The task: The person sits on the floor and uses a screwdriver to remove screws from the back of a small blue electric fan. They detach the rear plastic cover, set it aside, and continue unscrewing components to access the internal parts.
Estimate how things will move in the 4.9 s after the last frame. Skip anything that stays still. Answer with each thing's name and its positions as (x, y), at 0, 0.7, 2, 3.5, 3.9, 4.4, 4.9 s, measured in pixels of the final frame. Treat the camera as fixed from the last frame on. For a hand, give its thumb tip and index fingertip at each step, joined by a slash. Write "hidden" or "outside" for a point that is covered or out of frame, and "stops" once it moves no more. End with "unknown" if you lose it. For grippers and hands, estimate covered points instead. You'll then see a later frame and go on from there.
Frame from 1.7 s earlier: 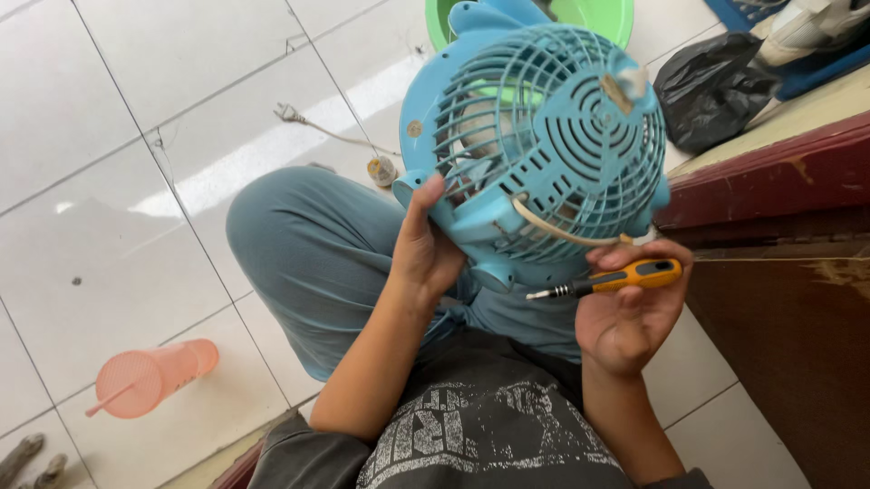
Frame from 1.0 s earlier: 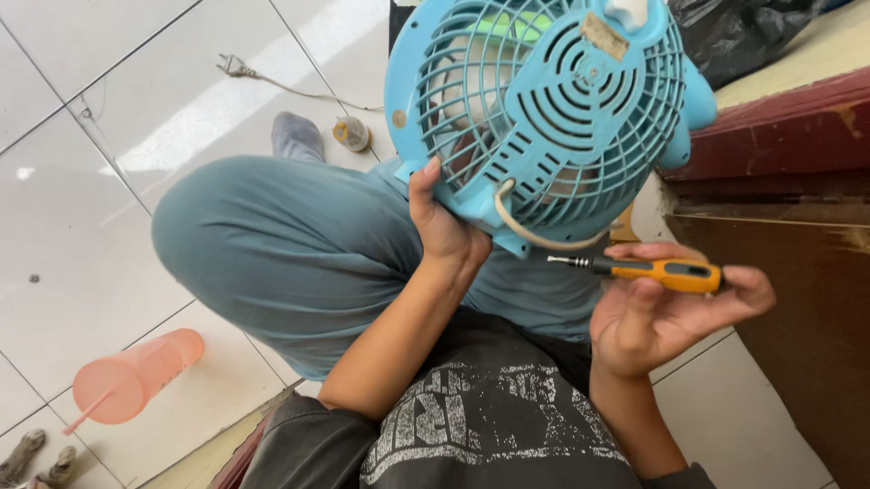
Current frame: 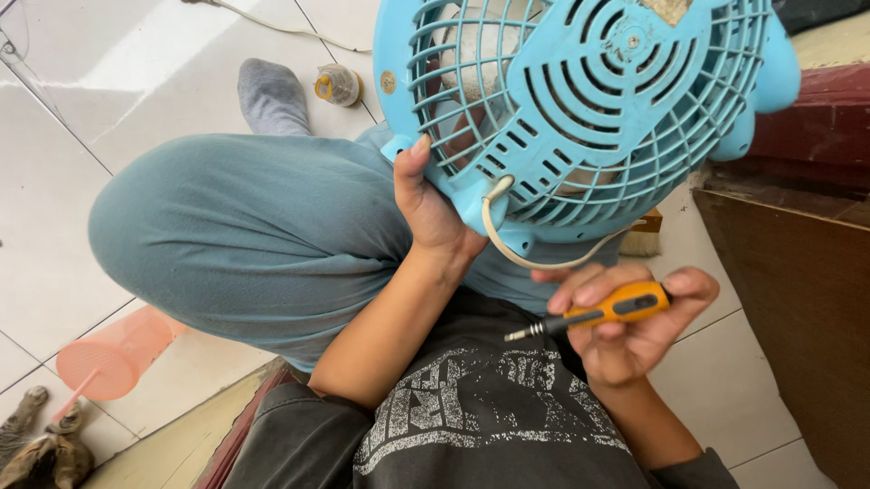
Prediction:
small blue electric fan: (574, 92) (571, 106) (502, 72) outside outside outside (460, 28)
orange and black screwdriver: (593, 314) (600, 304) (566, 266) (561, 153) (555, 135) (486, 81) (522, 84)
left hand: (418, 144)/(474, 100) (421, 166)/(465, 120) (400, 108)/(413, 61) (384, 48)/outside (475, 99)/outside (401, 55)/outside (397, 91)/(392, 27)
right hand: (618, 325)/(679, 283) (591, 307)/(667, 329) (631, 293)/(690, 253) (591, 191)/(585, 135) (564, 138)/(548, 120) (500, 102)/(504, 89) (505, 114)/(488, 59)

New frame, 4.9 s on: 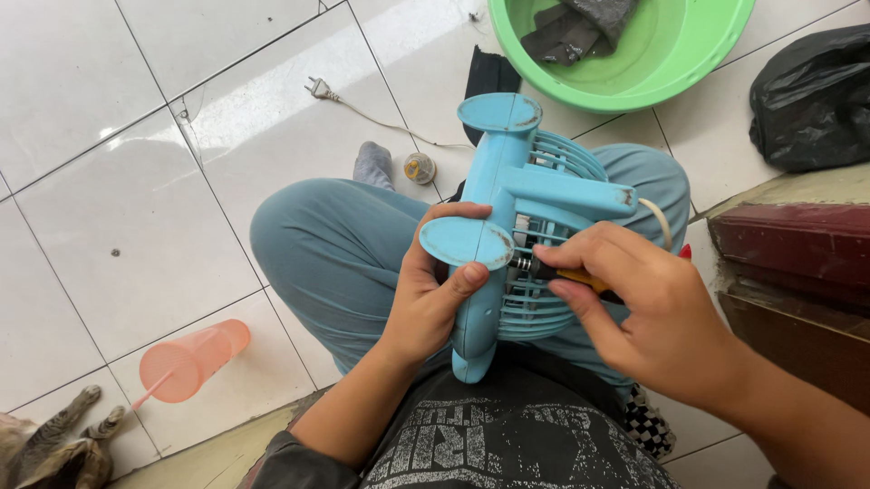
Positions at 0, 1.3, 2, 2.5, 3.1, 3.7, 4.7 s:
small blue electric fan: (527, 228) (528, 236) (519, 233) (510, 227) stops
left hand: (482, 268)/(479, 215) (496, 305)/(490, 238) (507, 306)/(504, 242) (501, 290)/(497, 239) (503, 303)/(506, 241) stops
right hand: (555, 290)/(546, 256) (579, 310)/(540, 271) (549, 297)/(563, 272) (577, 279)/(570, 250) (577, 277)/(560, 254) (559, 283)/(573, 254) (590, 271)/(564, 253)

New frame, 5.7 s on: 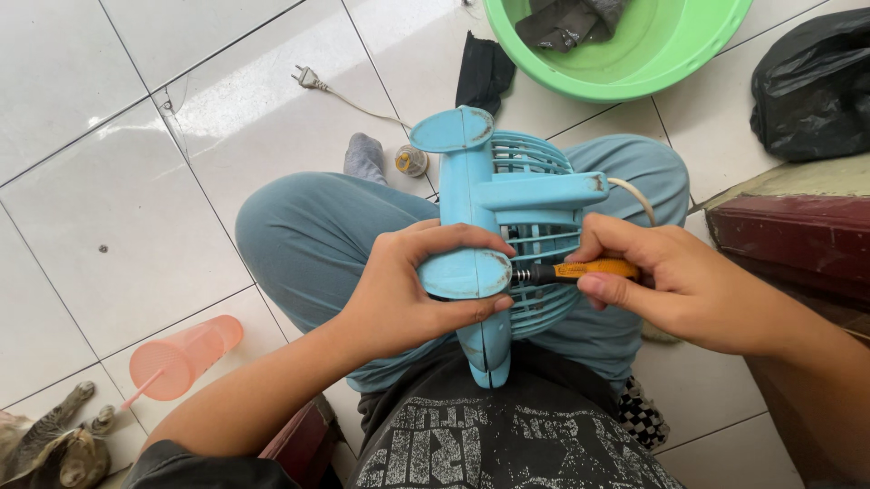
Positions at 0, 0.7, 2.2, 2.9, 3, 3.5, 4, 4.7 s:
orange and black screwdriver: (568, 272) (562, 264) (557, 263) (531, 275) (538, 275) (573, 272) hidden hidden
left hand: (503, 308)/(503, 256) (495, 301)/(497, 245) (503, 298)/(502, 244) (510, 298)/(506, 248) (512, 297)/(507, 248) (511, 306)/(507, 251) (510, 297)/(507, 245) (512, 291)/(505, 241)
right hand: (582, 285)/(587, 276) (585, 277)/(571, 255) (577, 277)/(574, 252) (546, 276)/(536, 258) (546, 270)/(526, 261) (553, 285)/(543, 261) (529, 268)/(529, 262) (530, 262)/(525, 253)

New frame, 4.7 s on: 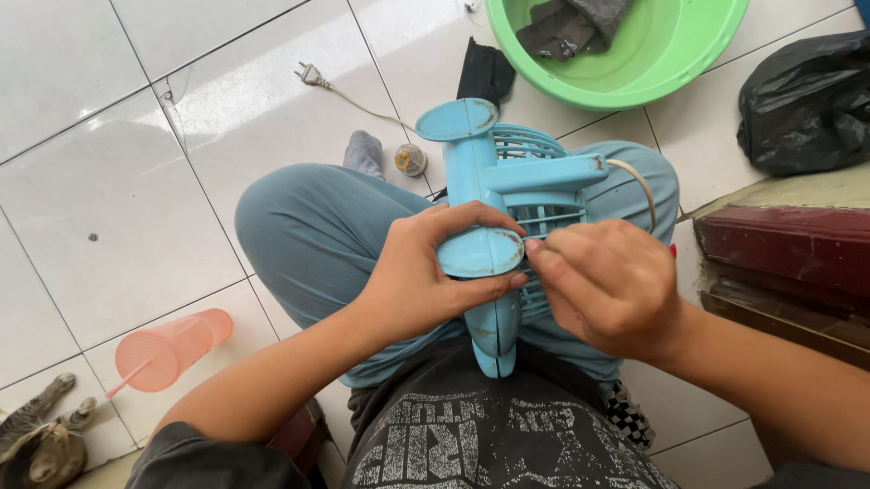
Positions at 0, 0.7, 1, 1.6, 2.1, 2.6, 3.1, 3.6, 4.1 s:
small blue electric fan: (507, 220) (505, 220) (508, 227) (502, 227) (503, 227) (509, 225) (491, 229) (535, 203) (606, 194)
orange and black screwdriver: hidden hidden hidden (566, 277) (569, 283) (571, 296) (620, 309) (657, 310) (792, 270)
left hand: (521, 281)/(515, 233) (509, 304)/(496, 189) (491, 311)/(497, 198) (489, 311)/(511, 220) (489, 318)/(511, 202) (470, 304)/(437, 166) (473, 233)/(452, 155) (465, 282)/(452, 157) (527, 285)/(514, 208)
right hand: (538, 255)/(535, 244) (510, 350)/(487, 216) (517, 316)/(505, 211) (536, 308)/(529, 215) (537, 312)/(538, 218) (535, 308)/(530, 232) (546, 294)/(569, 240) (685, 268)/(644, 223) (756, 242)/(762, 198)

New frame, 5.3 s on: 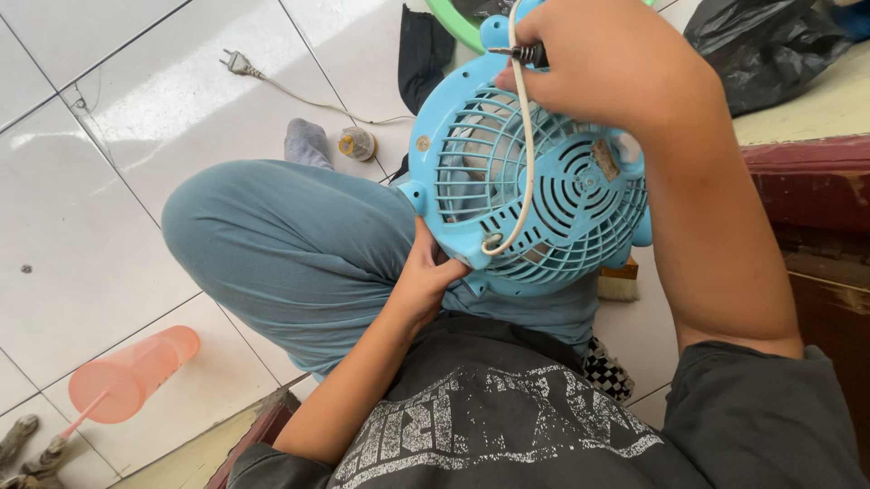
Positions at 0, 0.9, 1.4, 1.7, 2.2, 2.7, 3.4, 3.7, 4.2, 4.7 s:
small blue electric fan: (527, 174) (525, 174) (527, 184) (530, 191) (535, 196) (539, 189) (527, 181) (529, 179) (531, 169) (520, 169)
orange and black screwdriver: (536, 54) (594, 307) (551, 338) (526, 339) (504, 337) (500, 323) (502, 310) (507, 308) (504, 314) (575, 302)
left hand: (472, 259)/(446, 198) (459, 253)/(434, 178) (459, 264)/(434, 191) (455, 273)/(435, 197) (477, 296)/(438, 204) (500, 279)/(445, 210) (498, 261)/(442, 202) (503, 258)/(444, 199) (502, 268)/(444, 200) (479, 284)/(431, 195)
right hand: (505, 85)/(530, 64) (587, 311)/(597, 288) (549, 352)/(592, 328) (522, 352)/(579, 344) (498, 347)/(545, 341) (499, 331)/(527, 329) (516, 319)/(535, 308) (514, 319)/(543, 307) (506, 347)/(525, 329) (607, 307)/(633, 271)

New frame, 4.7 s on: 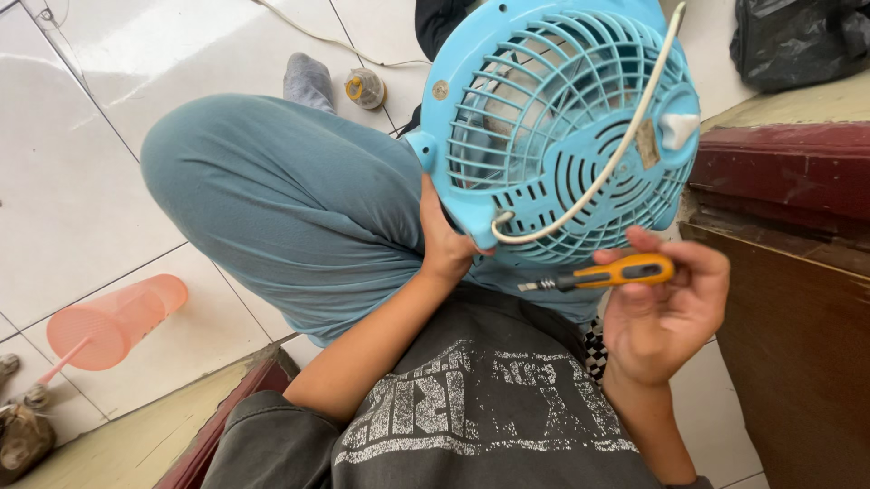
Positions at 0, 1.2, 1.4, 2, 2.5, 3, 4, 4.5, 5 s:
small blue electric fan: (557, 129) (539, 131) (532, 120) (518, 100) (519, 94) (515, 78) (523, 90) stops
orange and black screwdriver: (601, 276) (625, 37) outside outside outside outside outside outside outside
left hand: (499, 248)/(452, 150) (447, 180)/(459, 69) (446, 164)/(460, 53) (450, 66)/(441, 12) (454, 64)/(440, 7) (453, 49)/outside (459, 54)/(437, 21) stops
right hand: (637, 283)/(667, 250) (643, 50)/outside (585, 4)/outside outside outside outside (502, 5)/outside outside (535, 20)/outside

